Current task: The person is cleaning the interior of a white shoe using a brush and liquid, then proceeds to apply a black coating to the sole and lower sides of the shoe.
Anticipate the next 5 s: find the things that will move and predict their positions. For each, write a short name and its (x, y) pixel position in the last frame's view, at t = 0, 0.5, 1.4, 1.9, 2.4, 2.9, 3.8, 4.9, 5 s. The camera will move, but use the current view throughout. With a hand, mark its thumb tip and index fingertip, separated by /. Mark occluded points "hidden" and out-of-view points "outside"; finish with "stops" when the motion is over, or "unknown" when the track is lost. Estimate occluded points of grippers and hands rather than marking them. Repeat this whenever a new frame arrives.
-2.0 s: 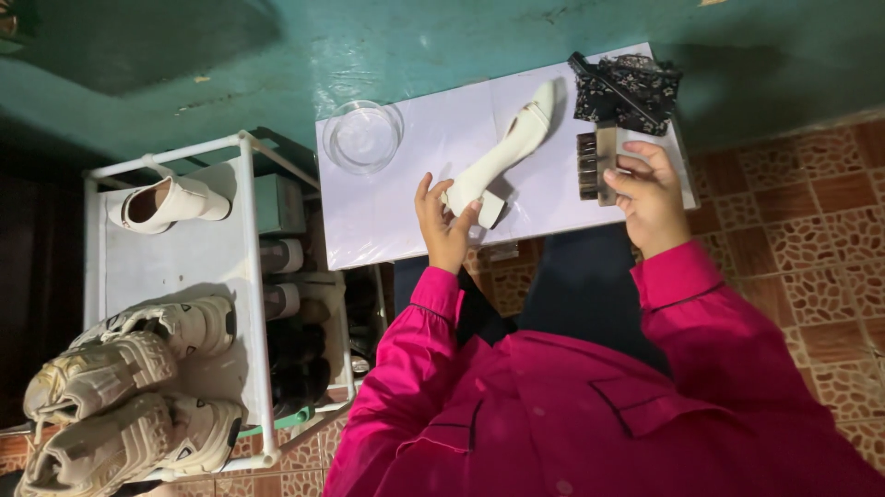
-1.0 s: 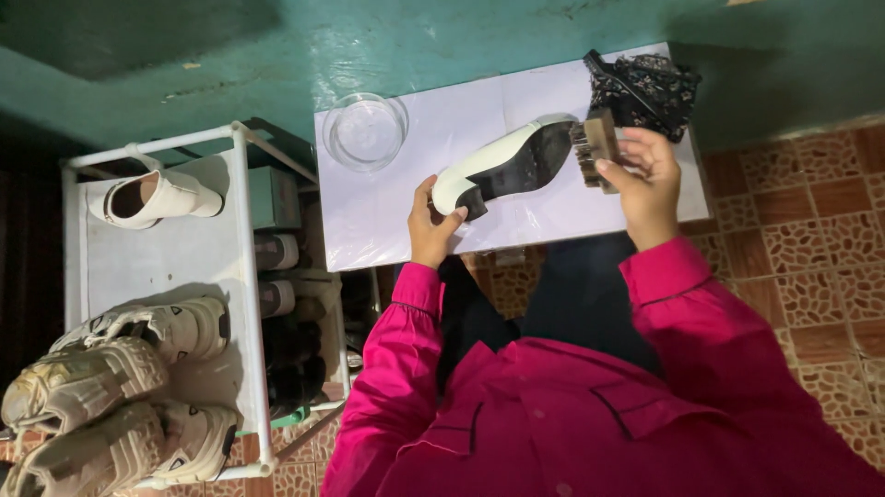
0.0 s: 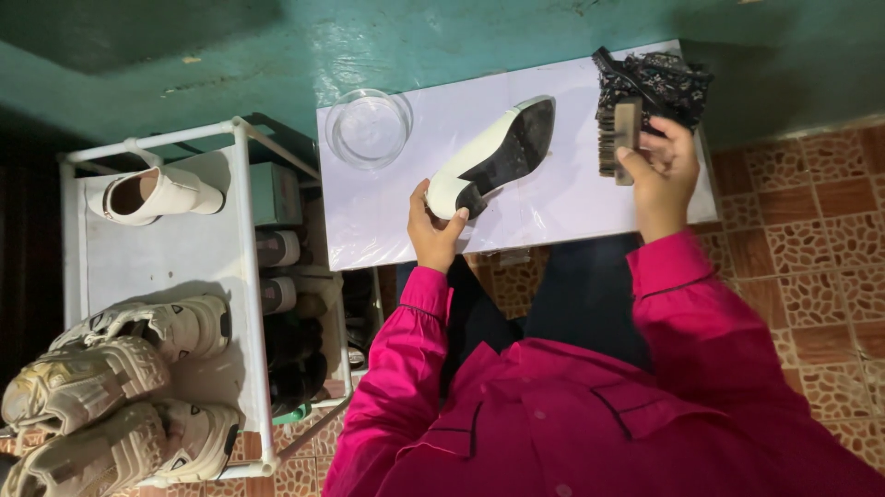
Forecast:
white block-heeled shoe: (495, 156) (495, 158) (498, 152) (495, 155) (493, 156) (480, 167) (486, 151) (433, 122) (442, 131)
wooden shoe brush: (618, 141) (603, 174) (614, 175) stops
black toothbrush: (635, 83) (635, 83) (624, 76) (560, 72) stops
black floral cloth: (657, 88) (657, 88) (657, 88) (636, 85) (671, 72) (520, 122) (532, 96) (506, 126) (531, 110)
left hand: (466, 209)/(425, 182) (469, 209)/(426, 181) (473, 209)/(430, 177) (466, 211)/(430, 181) (462, 205)/(426, 179) (466, 199)/(436, 179) (477, 189)/(438, 174) (393, 202)/(413, 192) (401, 201)/(417, 195)
right hand: (618, 149)/(651, 118) (607, 178)/(627, 156) (649, 86)/(654, 74) (621, 94)/(650, 53) (673, 63)/(690, 61) (527, 146)/(507, 127) (547, 115)/(534, 97) (511, 141)/(491, 138) (535, 119)/(527, 123)

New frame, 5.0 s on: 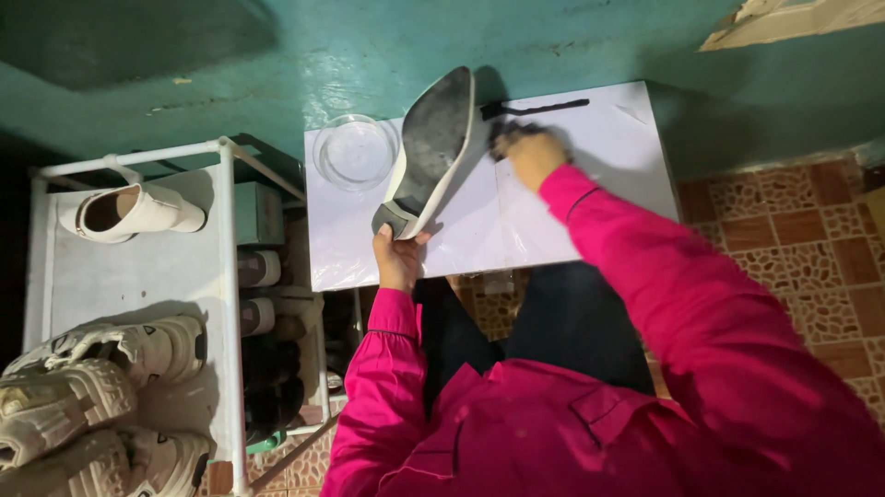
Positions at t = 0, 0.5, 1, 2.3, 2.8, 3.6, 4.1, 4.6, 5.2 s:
white block-heeled shoe: (427, 155) (435, 153) (444, 154) (482, 186) (404, 155) (421, 154) (421, 152) (422, 159) (431, 159)
black toothbrush: (535, 109) (535, 109) (535, 109) (535, 109) (535, 109) (535, 109) (535, 109) (535, 109) (554, 89)
black floral cloth: (512, 138) (566, 122) (620, 107) (546, 142) (475, 144) (515, 155) (658, 121) (566, 117) (592, 106)
left hand: (385, 221)/(402, 216) (392, 218)/(402, 209) (398, 219)/(405, 205) (443, 208)/(420, 199) (365, 233)/(388, 218) (368, 227)/(392, 207) (376, 229)/(393, 205) (376, 230)/(397, 209) (379, 228)/(399, 209)
right hand: (516, 146)/(508, 150) (663, 120)/(666, 126) (626, 129)/(624, 136) (563, 161)/(553, 154) (524, 148)/(495, 134) (534, 168)/(505, 176) (685, 114)/(689, 124) (588, 117)/(570, 116) (603, 106)/(584, 95)

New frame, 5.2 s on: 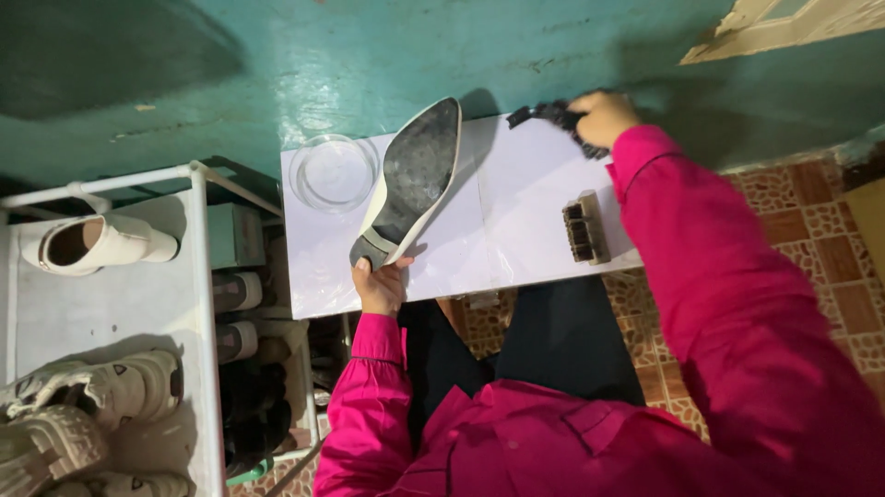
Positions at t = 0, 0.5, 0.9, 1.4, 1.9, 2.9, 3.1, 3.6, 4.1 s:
white block-heeled shoe: (411, 181) (405, 182) (408, 180) (453, 195) (477, 209) (478, 213) (477, 213) (475, 214) (470, 216)
wooden shoe brush: (585, 229) (585, 229) (585, 229) (585, 229) (571, 245) (522, 210) (524, 202) (523, 200) (529, 191)
black toothbrush: (532, 113) (451, 171) stops
black floral cloth: (574, 121) (535, 88) (589, 113) (594, 141) (604, 161) stops
left hand: (358, 255)/(379, 233) (363, 264)/(380, 236) (365, 261)/(382, 239) (412, 257)/(381, 217) (460, 262)/(411, 222) (456, 250)/(420, 221) (456, 253)/(421, 222) (456, 256)/(420, 224) (467, 270)/(416, 222)
right hand: (585, 121)/(566, 109) (576, 98)/(537, 90) (601, 123)/(580, 108) (616, 155)/(596, 137) (578, 235)/(591, 221) (545, 199)/(535, 169) (537, 189)/(547, 168) (512, 195)/(538, 160) (522, 186)/(562, 138)

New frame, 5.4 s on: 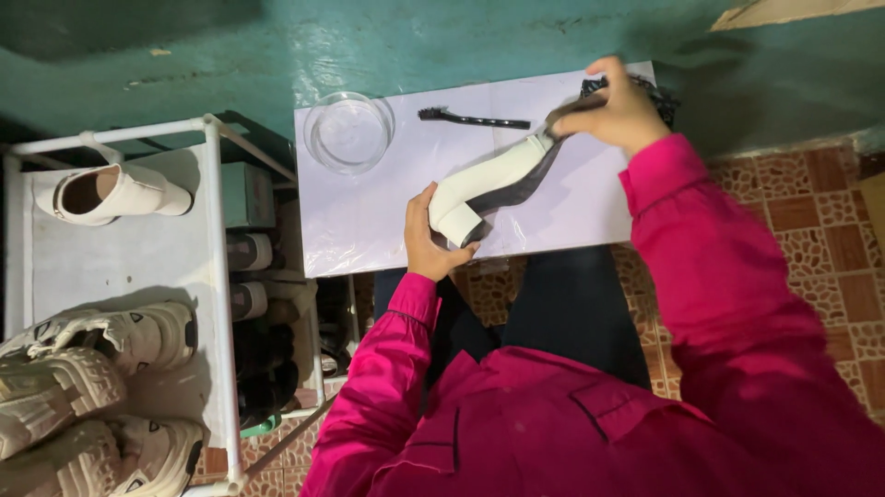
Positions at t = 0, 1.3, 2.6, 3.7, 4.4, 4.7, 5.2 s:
white block-heeled shoe: (491, 181) (495, 184) (485, 186) (474, 188) (467, 204) (478, 194) (500, 182)
wooden shoe brush: (574, 112) (601, 113) (550, 148) (506, 157) (471, 170) (484, 152) (614, 111)
right hand: (555, 130)/(584, 77) (584, 134)/(618, 80) (534, 173)/(567, 124) (495, 186)/(516, 132) (456, 205)/(468, 135) (474, 179)/(487, 119) (588, 138)/(644, 81)

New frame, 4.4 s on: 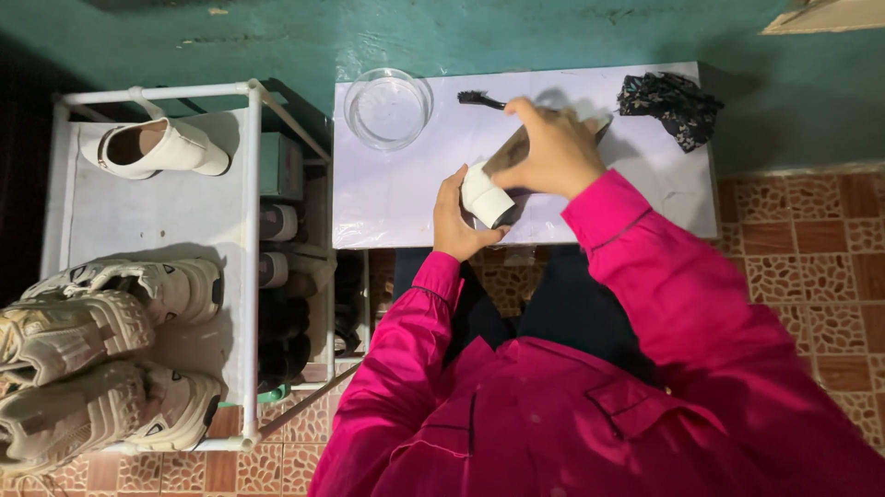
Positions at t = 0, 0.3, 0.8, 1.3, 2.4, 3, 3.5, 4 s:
white block-heeled shoe: (498, 188) (511, 179) (533, 169) (529, 169) (522, 168) (520, 170) (530, 166) (527, 164)
wooden shoe brush: (507, 152) (522, 136) (659, 102) (598, 154) (583, 156) (573, 166) (581, 156) (596, 154)
left hand: (506, 231)/(465, 165) (505, 230)/(464, 166) (506, 228)/(463, 165) (504, 221)/(466, 171) (495, 209)/(430, 161) (497, 213)/(432, 162) (514, 228)/(475, 165) (504, 211)/(494, 181)
right hand: (490, 184)/(509, 116) (511, 161)/(529, 102) (630, 128)/(695, 71) (582, 179)/(630, 124) (562, 183)/(617, 113) (555, 201)/(595, 134) (560, 188)/(613, 118) (576, 180)/(631, 119)

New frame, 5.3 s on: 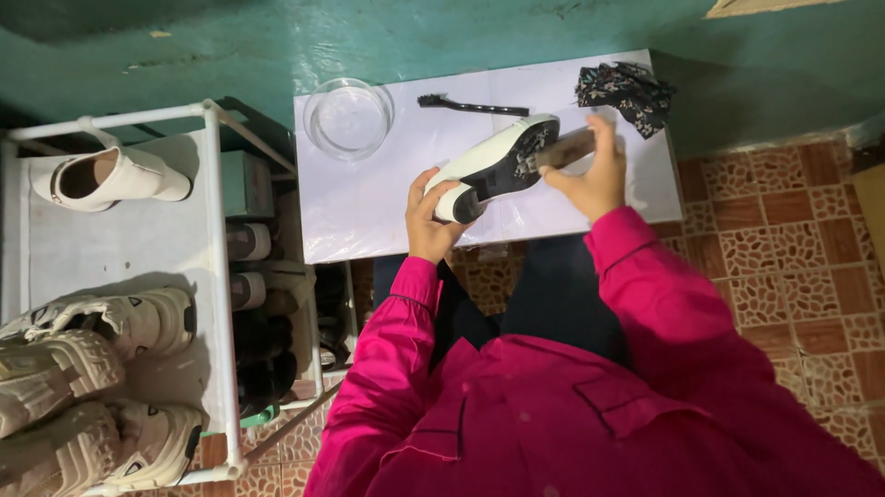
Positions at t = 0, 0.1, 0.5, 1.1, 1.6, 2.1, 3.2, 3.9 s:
wooden shoe brush: (564, 150) (538, 175) (558, 160) (572, 135) (569, 129) (563, 118) (562, 152) (556, 164)
right hand: (544, 176)/(588, 119) (529, 208)/(555, 147) (547, 187)/(584, 132) (550, 158)/(605, 98) (553, 149)/(593, 87) (548, 139)/(582, 72) (548, 183)/(579, 114) (549, 202)/(565, 129)

